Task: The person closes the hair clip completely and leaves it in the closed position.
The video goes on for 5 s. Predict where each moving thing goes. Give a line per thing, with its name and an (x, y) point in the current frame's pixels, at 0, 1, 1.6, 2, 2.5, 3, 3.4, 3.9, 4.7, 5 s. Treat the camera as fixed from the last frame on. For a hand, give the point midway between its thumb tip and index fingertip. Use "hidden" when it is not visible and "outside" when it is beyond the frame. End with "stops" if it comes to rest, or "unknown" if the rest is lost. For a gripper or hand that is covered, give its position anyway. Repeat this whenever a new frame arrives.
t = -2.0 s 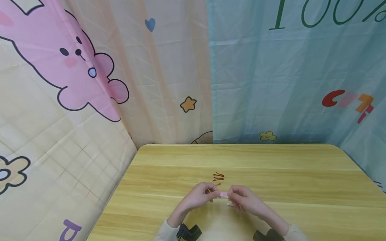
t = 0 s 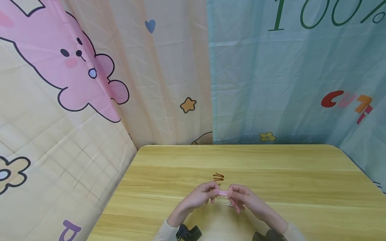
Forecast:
pink snap hair clip: (223, 193) (223, 192) (223, 192) (223, 193) (223, 192) (223, 192) (225, 191) (229, 188) (232, 191) (232, 192)
right hand: (228, 198) (228, 198) (228, 197) (228, 198) (227, 196) (228, 196) (230, 195) (234, 193) (236, 194) (237, 194)

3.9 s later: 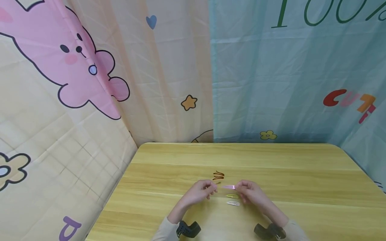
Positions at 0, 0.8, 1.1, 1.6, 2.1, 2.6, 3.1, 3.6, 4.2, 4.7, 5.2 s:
left hand: (216, 191) (216, 191) (217, 192) (217, 192) (216, 192) (213, 191) (207, 185) (211, 187) stops

